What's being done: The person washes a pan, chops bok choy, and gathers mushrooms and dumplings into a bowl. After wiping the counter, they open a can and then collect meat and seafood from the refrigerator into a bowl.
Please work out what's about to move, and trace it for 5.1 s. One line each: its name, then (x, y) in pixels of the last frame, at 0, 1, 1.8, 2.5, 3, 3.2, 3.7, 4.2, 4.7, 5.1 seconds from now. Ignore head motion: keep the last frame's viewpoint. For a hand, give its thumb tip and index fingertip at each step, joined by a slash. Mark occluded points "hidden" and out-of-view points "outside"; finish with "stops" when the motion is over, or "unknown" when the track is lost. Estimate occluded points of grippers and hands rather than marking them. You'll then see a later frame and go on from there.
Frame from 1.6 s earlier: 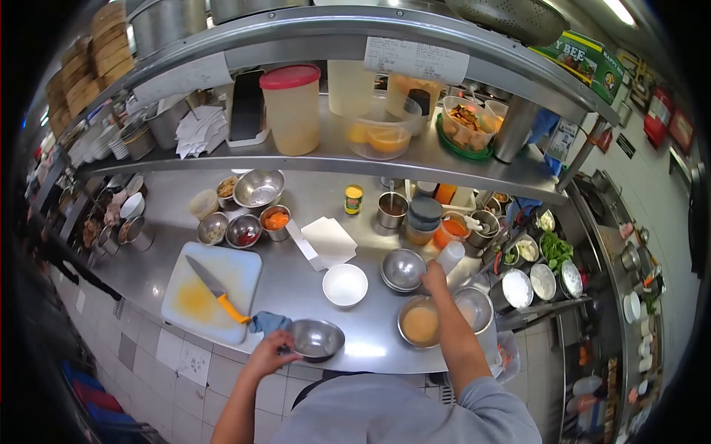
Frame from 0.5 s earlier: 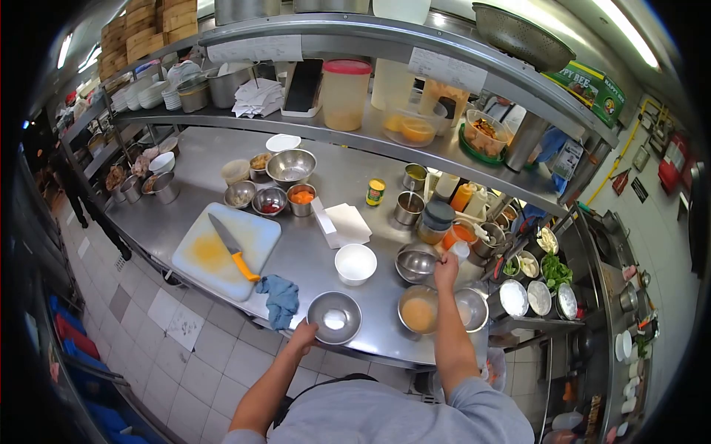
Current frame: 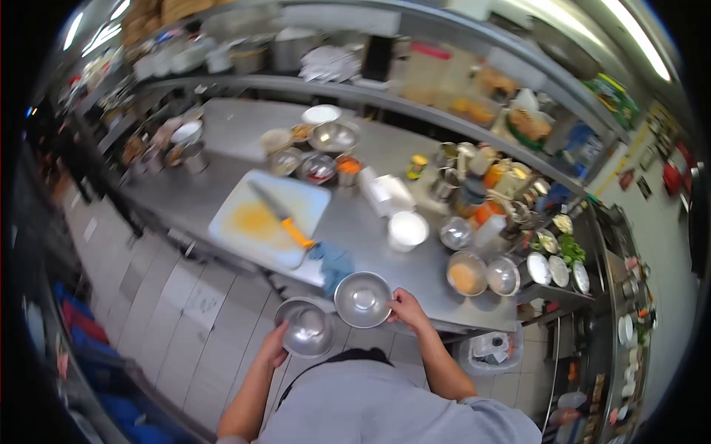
steel mixing bowl: (304, 327) hidden hidden hidden (64, 247) (61, 224) hidden hidden hidden hidden
steel mixing bowl: (363, 300) (164, 379) (104, 330) (76, 283) (65, 248) (62, 225) (59, 223) (56, 214) (54, 194) (55, 193)
gray freezer door: hidden hidden hidden (48, 234) (48, 234) (48, 234) (48, 234) (48, 234) hidden (31, 190)
left hand: (286, 321)/(296, 322) (157, 386)/(156, 386) (99, 335)/(101, 338) (73, 286)/(76, 288) (61, 250)/(62, 253) (58, 226)/(59, 229) (56, 224)/(57, 228) (54, 216)/(55, 219) (53, 193)/(55, 196) (54, 193)/(53, 197)
right hand: (387, 301)/(392, 300) (192, 265)/(189, 258) (117, 225)/(117, 225) (102, 203)/(103, 204) (86, 195)/(87, 195) (92, 190)/(93, 192) (66, 173)/(65, 174) (35, 183)/(35, 187) (34, 191)/(33, 193) (44, 172)/(39, 175)

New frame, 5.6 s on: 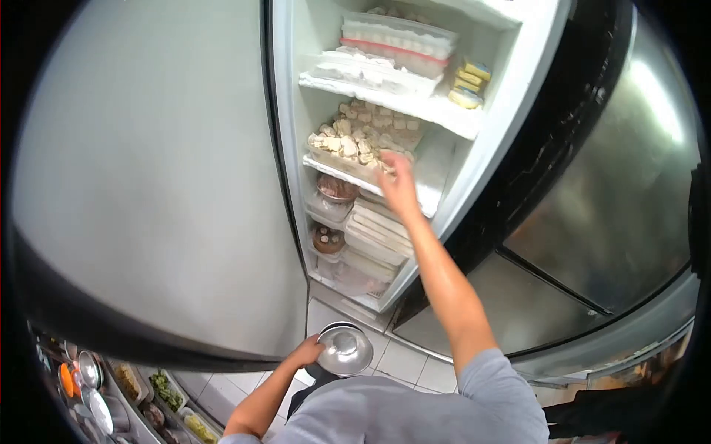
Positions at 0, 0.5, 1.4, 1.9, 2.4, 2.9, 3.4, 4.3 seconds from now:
steel mixing bowl: (343, 345) (319, 323) hidden hidden hidden hidden hidden hidden
steel mixing bowl: (344, 350) (321, 327) (344, 243) (346, 227) (329, 226) (340, 247) (328, 249) (330, 246)
handful of pinkish frozen dumplings: hidden hidden hidden (349, 216) (325, 233) (337, 251) (325, 252) (327, 249)
left hand: (324, 345)/(326, 341) (303, 325)/(304, 324) (325, 253)/(328, 253) (330, 240)/(336, 239) (314, 241)/(319, 237) (324, 259)/(331, 257) (311, 260)/(318, 257) (314, 257)/(322, 254)
right hand: (375, 173)/(382, 156) (392, 118)/(399, 109) (396, 116)/(402, 107) (364, 140)/(361, 140) (409, 109)/(413, 103) (353, 157)/(346, 146) (411, 25)/(419, 23) (372, 10)/(388, 11)

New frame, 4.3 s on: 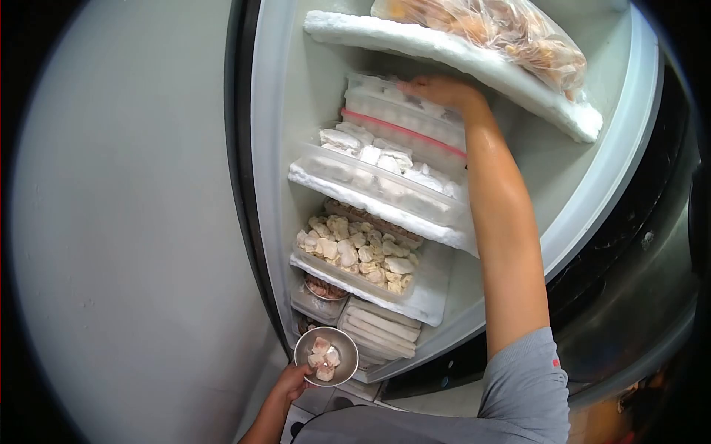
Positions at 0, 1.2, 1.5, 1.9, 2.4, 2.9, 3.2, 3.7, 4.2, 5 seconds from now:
steel mixing bowl: (325, 356) (324, 355) (314, 338) (311, 341) (314, 345) (309, 350) (312, 348) (314, 349) stops
handful of pinkish frozen dumplings: (323, 360) (321, 358) (311, 343) (308, 346) (312, 351) (306, 355) (309, 354) (311, 355) stops
handful of white frozen dumplings: hidden (402, 74) (358, 163) (294, 313) (314, 339) (309, 344) (313, 342) (315, 344) stops
left hand: (310, 371)/(317, 363) (309, 372)/(314, 364) (302, 361)/(308, 352) (299, 360)/(306, 352) (302, 363)/(307, 351) (297, 367)/(302, 361) (299, 366)/(304, 359) (300, 367)/(306, 359) stops
right hand: (397, 82)/(410, 79) (391, 87)/(389, 74) (386, 91)/(384, 73) (291, 323)/(282, 308) (387, 79)/(390, 73) (362, 73)/(375, 63) (363, 84)/(375, 80) (364, 80)/(389, 77) (377, 91)/(394, 82) (405, 78)/(411, 76)

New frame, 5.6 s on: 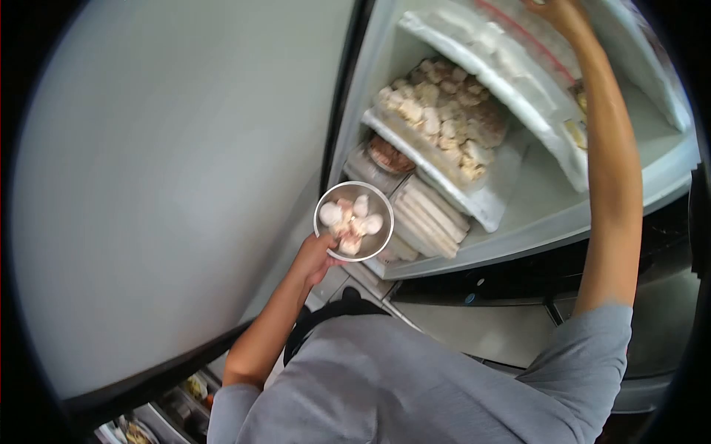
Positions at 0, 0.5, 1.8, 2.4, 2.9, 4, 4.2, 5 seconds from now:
steel mixing bowl: (353, 221) (342, 230) (369, 265) (371, 255) (341, 286) (297, 382) (294, 385) (291, 391)
gray freezer door: (172, 194) (172, 194) (172, 194) (172, 194) (172, 194) (172, 194) (172, 194) (235, 120)
handful of pinkish frozen dumplings: (349, 229) (336, 245) (369, 274) (370, 265) (343, 296) hidden hidden hidden
handful of white frozen dumplings: (354, 214) (330, 222) (365, 259) (366, 250) (335, 282) hidden hidden hidden
handful of white frozen dumplings: (443, 106) (342, 233) (375, 271) (375, 262) (350, 292) hidden hidden hidden
bunch of long white spring rolls: (429, 220) (429, 220) (421, 211) (407, 213) (343, 266) (290, 392) (289, 400) (288, 386)
left hand: (335, 241)/(343, 231) (327, 245)/(335, 238) (360, 282)/(364, 276) (361, 273)/(365, 267) (336, 304)/(339, 293) (300, 396)/(296, 382) (299, 402)/(294, 387) (296, 407)/(295, 398)
right hand: (532, 6)/outside (344, 244)/(334, 225) (427, 243)/(435, 209) (419, 244)/(422, 215) (365, 282)/(356, 253) (303, 394)/(289, 374) (301, 400)/(285, 382) (226, 340)/(223, 329)

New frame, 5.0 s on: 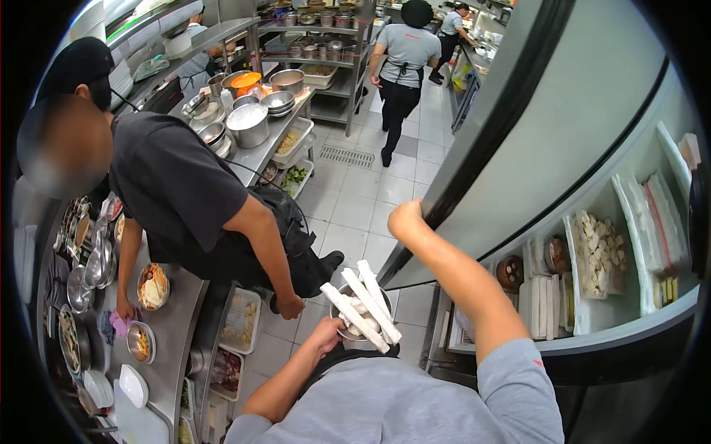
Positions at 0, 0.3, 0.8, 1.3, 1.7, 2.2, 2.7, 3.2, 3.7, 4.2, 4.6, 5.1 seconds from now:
steel mixing bowl: hidden hidden hidden hidden hidden (454, 245) (478, 239) (467, 231) (548, 152) (540, 147) (517, 143) (494, 268)
steel mixing bowl: (360, 312) (360, 310) (383, 295) (428, 257) (451, 237) (449, 243) (445, 246) (440, 246) (435, 246) stops
gray freezer door: (539, 144) (568, 162) (588, 237) stops
gray refrigerator door with worn handle: hidden hidden (540, 156) (540, 156) (540, 156) (540, 156) (540, 156) (540, 156) (540, 156) (516, 184) (479, 193) (405, 98)
bunch of long white spring rolls: (364, 306) (364, 304) (388, 290) (432, 253) (451, 234) (449, 239) (446, 241) (433, 218) (437, 240) (431, 241) (435, 239) (436, 244)
left hand: (344, 324)/(351, 320) (343, 320)/(350, 318) (367, 306)/(375, 302) (417, 266)/(418, 262) (439, 246)/(441, 244) (437, 250)/(439, 248) (436, 253)/(439, 252) (437, 253)/(437, 247) (426, 253)/(427, 249) (419, 252)/(422, 252) (421, 248)/(425, 247) (421, 248)/(426, 247)
right hand: (399, 226)/(399, 221) (398, 276)/(401, 269) (472, 318)/(474, 312) (499, 276)/(494, 275) (484, 220)/(472, 223) (469, 235)/(462, 235) (492, 234)/(492, 224) (486, 225)/(481, 214) (565, 142)/(570, 141) (555, 131)/(557, 131) (532, 127)/(531, 126) (506, 256)/(503, 256)

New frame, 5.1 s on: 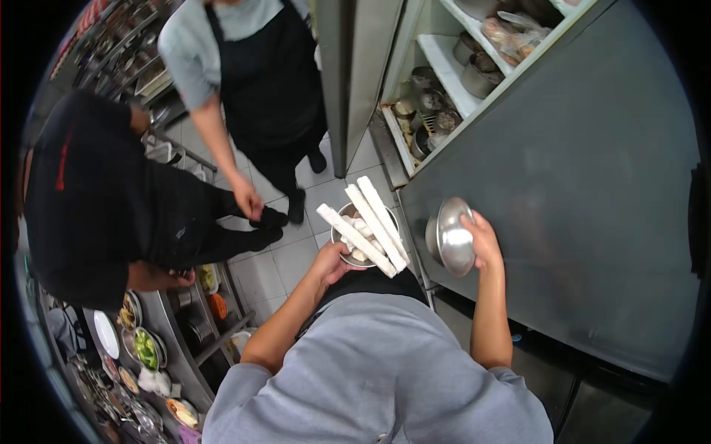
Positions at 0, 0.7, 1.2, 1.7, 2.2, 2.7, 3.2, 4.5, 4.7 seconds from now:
steel mixing bowl: (451, 236) (402, 339) (399, 312) (333, 213) (336, 179) (342, 157) (345, 157) (368, 147) (374, 142)
bunch of long white spring rolls: (364, 228) (375, 218) (364, 206) (334, 172) (337, 139) (353, 126) (356, 129) hidden hidden
handful of raw meat pieces: hidden hidden hidden hidden hidden hidden hidden (454, 141) (417, 117)
left hand: (348, 250)/(355, 235) (356, 251)/(369, 232) (347, 250)/(357, 229) (323, 208)/(337, 207) (325, 169)/(337, 170) (336, 144)/(346, 147) (340, 147)/(348, 151) (359, 139)/(365, 141) (365, 137)/(370, 138)
right hand: (463, 216)/(457, 210) (429, 346)/(432, 320) (424, 332)/(437, 300) (362, 221)/(372, 198) (426, 154)/(431, 154) (440, 127)/(457, 133) (443, 135)/(454, 133) (465, 127)/(462, 127) (418, 106)/(418, 108)

